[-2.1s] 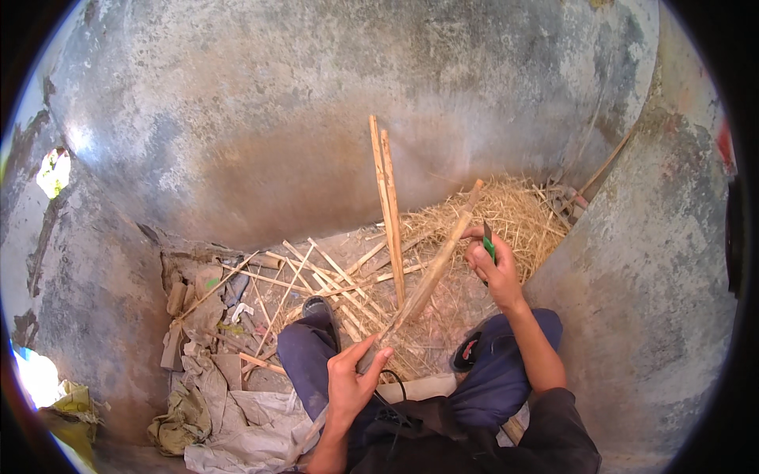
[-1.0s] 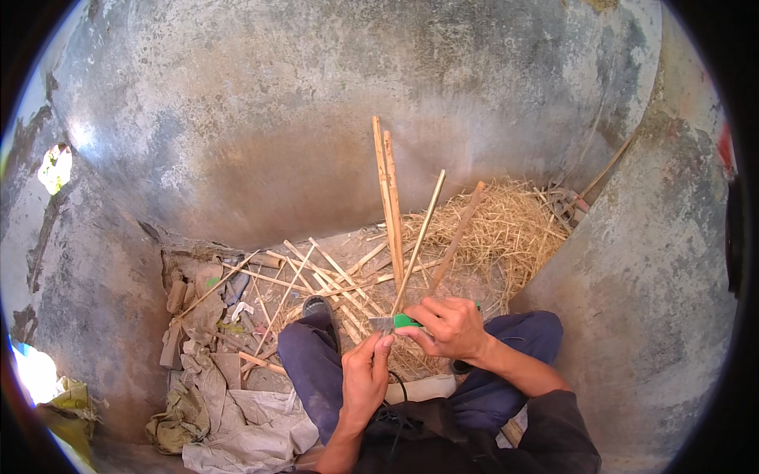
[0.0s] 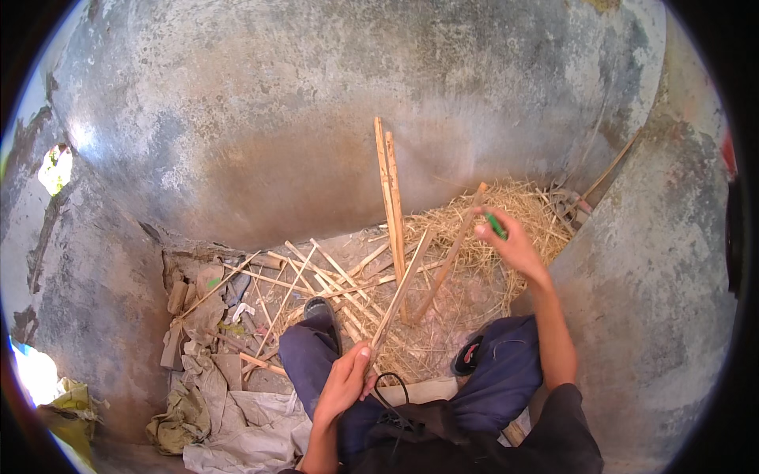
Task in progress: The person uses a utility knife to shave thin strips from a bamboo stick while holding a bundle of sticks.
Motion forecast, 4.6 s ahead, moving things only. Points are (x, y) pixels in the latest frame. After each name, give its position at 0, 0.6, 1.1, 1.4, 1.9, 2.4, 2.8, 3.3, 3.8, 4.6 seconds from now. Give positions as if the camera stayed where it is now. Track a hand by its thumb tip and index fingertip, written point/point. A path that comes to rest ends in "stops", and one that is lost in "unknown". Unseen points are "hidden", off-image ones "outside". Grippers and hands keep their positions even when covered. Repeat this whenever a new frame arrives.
green utility knife: (495, 224) (483, 246) (425, 305) (417, 311) (438, 276) (511, 214) (461, 241) (446, 270) (415, 318) (517, 204)
long pale bamboo stick: (393, 308) (420, 309) (412, 286) (412, 282) (407, 297) (391, 323) (407, 308) (397, 298) (407, 291) (398, 327)
left hand: (366, 350)/(379, 346) (404, 347)/(401, 336) (399, 337)/(395, 335) (399, 334)/(393, 331) (401, 340)/(392, 341) (384, 365)/(381, 375) (395, 354)/(389, 370) (392, 344)/(393, 354) (399, 337)/(400, 346) (382, 371)/(386, 385)
right hand: (476, 228)/(476, 213) (461, 249)/(452, 247) (419, 314)/(426, 300) (412, 321)/(420, 306) (428, 284)/(436, 269) (503, 201)/(499, 205) (438, 242)/(428, 242) (436, 278)/(436, 270) (408, 328)/(416, 311) (505, 203)/(506, 204)

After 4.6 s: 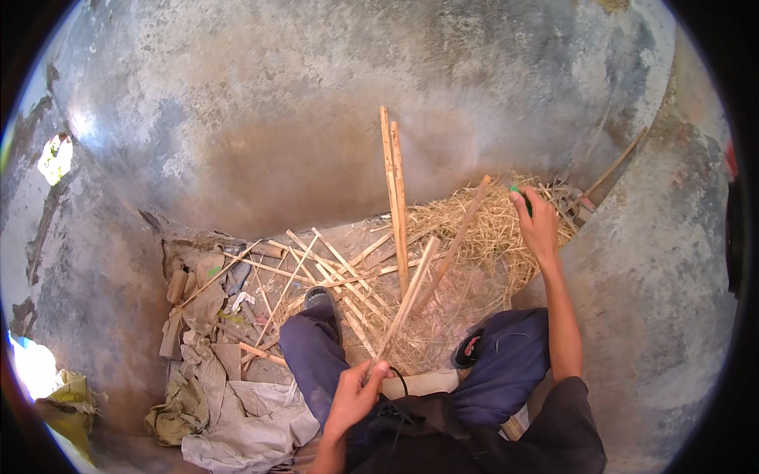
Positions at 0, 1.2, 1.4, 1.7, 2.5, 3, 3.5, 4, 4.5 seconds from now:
green utility knife: (521, 197) (427, 320) (428, 317) (478, 249) (422, 321) (437, 298) (517, 211) (492, 249) (483, 263)
long pale bamboo stick: (400, 318) (422, 293) (421, 292) (415, 309) (422, 295) (419, 304) (405, 310) (423, 313) (424, 303)
left hand: (384, 363)/(388, 377) (405, 337)/(396, 336) (406, 337)/(398, 335) (402, 351)/(396, 353) (406, 339)/(394, 336) (407, 344)/(394, 351) (391, 358)/(393, 363) (404, 356)/(401, 361) (409, 333)/(412, 352)
right hand: (508, 195)/(510, 196) (421, 328)/(426, 310) (421, 328)/(427, 309) (470, 254)/(479, 245) (415, 331)/(423, 314) (427, 307)/(437, 290) (506, 209)/(511, 208) (463, 257)/(458, 256) (463, 269)/(460, 266)

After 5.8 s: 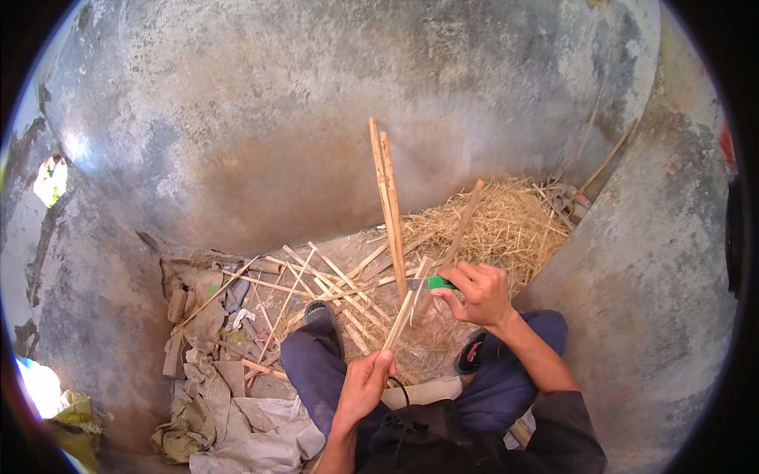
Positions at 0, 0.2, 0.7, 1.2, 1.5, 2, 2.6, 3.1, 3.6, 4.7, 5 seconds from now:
green utility knife: (439, 282) (440, 275) (474, 254) (423, 321) (427, 310) (464, 267) (420, 328) (435, 291) (485, 235) (454, 305) (446, 309)
long pale bamboo stick: (400, 319) (397, 319) (396, 320) (409, 307) (403, 322) (398, 326) (411, 310) (401, 324) (401, 320) (422, 319) (421, 320)
left hand: (387, 352)/(391, 375) (386, 351)/(390, 375) (386, 348)/(388, 369) (401, 340)/(401, 360) (398, 343)/(398, 362) (391, 354)/(392, 371) (402, 345)/(401, 361) (394, 351)/(392, 367) (392, 347)/(391, 362) (418, 333)/(419, 349) (418, 332)/(418, 352)
right hand: (435, 292)/(444, 276) (439, 279)/(445, 265) (466, 258)/(468, 252) (418, 332)/(424, 316) (424, 313)/(432, 301) (456, 274)/(461, 266) (416, 338)/(423, 323) (428, 297)/(435, 283) (466, 236)/(466, 233) (447, 313)/(456, 300) (440, 315)/(450, 302)

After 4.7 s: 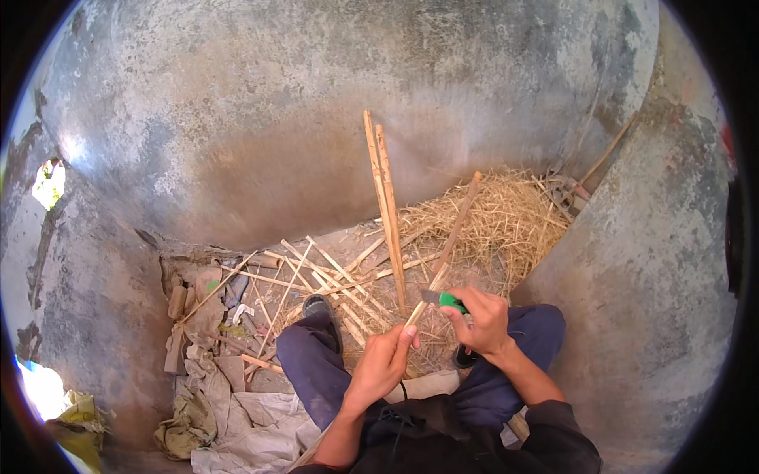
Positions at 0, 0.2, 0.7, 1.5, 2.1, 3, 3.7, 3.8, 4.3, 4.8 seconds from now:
green utility knife: (448, 300) (440, 304) (519, 222) (454, 310) (519, 263) (430, 312) (434, 307) (435, 306) (497, 233) (479, 235)
long pale bamboo stick: (416, 314) (415, 315) (392, 334) (269, 259) (387, 309) (435, 276) (435, 271) (435, 271) (420, 305) (406, 296)
left hand: (412, 328)/(413, 344) (412, 327)/(412, 347) (381, 353)/(381, 371) (396, 303)/(382, 279) (373, 326)/(370, 298) (402, 328)/(397, 309) (404, 328)/(396, 309) (404, 329)/(396, 310) (399, 349)/(389, 333) (386, 340)/(387, 334)
right hand: (441, 307)/(451, 294) (434, 310)/(444, 297) (511, 223)/(513, 227) (429, 314)/(422, 311) (492, 265)/(492, 239) (419, 322)/(429, 304) (426, 315)/(434, 299) (433, 306)/(442, 291) (493, 233)/(498, 223) (476, 240)/(481, 230)

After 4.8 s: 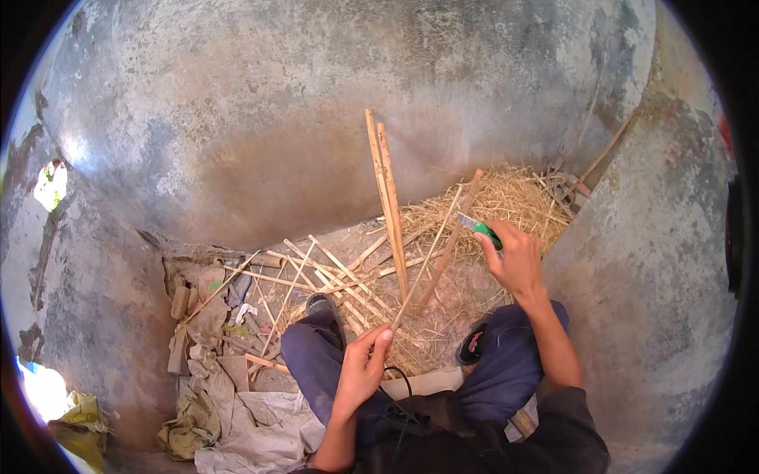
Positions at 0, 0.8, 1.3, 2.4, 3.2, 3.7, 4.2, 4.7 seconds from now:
green utility knife: (483, 230) (436, 300) (452, 284) (502, 236) (473, 260) (428, 321) (504, 234) (427, 323)
long pale bamboo stick: (410, 292) (430, 281) (420, 300) (413, 312) (411, 298) (427, 297) (423, 305) (427, 299)
left hand: (391, 336)/(392, 329) (406, 332)/(399, 319) (401, 339)/(399, 331) (387, 355)/(396, 352) (389, 338)/(403, 337) (406, 334)/(400, 327) (400, 351)/(396, 340) (407, 338)/(400, 326)
right hand: (479, 235)/(484, 225) (435, 301)/(441, 288) (446, 289)/(451, 278) (492, 233)/(500, 227) (464, 266)/(467, 261) (419, 332)/(428, 315) (485, 244)/(490, 240) (421, 332)/(429, 317)

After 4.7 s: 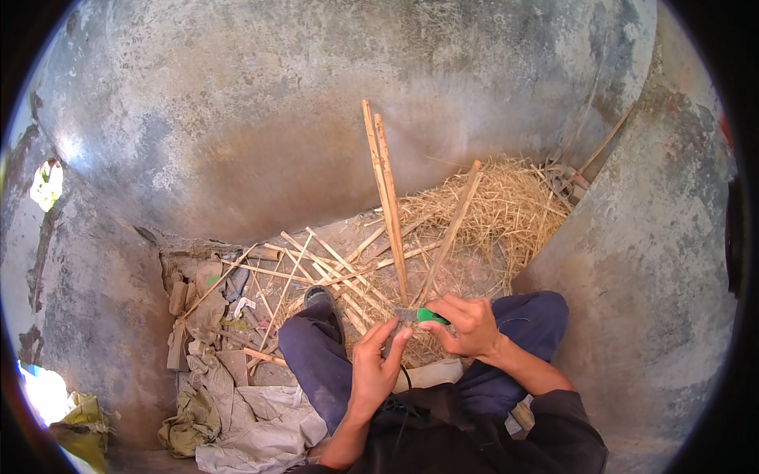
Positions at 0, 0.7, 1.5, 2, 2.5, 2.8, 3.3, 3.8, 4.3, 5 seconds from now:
green utility knife: (427, 315) (503, 210) (429, 304) (493, 209) (484, 208) (473, 226) (435, 304) (428, 313) (502, 193) (419, 311)
long pale bamboo stick: (426, 290) (415, 307) (424, 283) (399, 303) (396, 286) (405, 284) (421, 282) (426, 280) (399, 299) (415, 282)
left hand: (406, 331)/(399, 318) (394, 356)/(387, 346) (404, 333)/(401, 323) (375, 352)/(384, 337) (375, 340)/(378, 308) (381, 338)/(385, 307) (396, 340)/(398, 328) (401, 335)/(393, 324) (380, 352)/(392, 351) (395, 336)/(393, 325)
right hand: (421, 324)/(429, 308) (494, 213)/(497, 210) (426, 308)/(432, 294) (491, 219)/(493, 195) (478, 215)/(488, 200) (464, 231)/(465, 228) (425, 315)/(433, 299) (419, 324)/(428, 305) (492, 192)/(497, 192) (413, 323)/(420, 305)

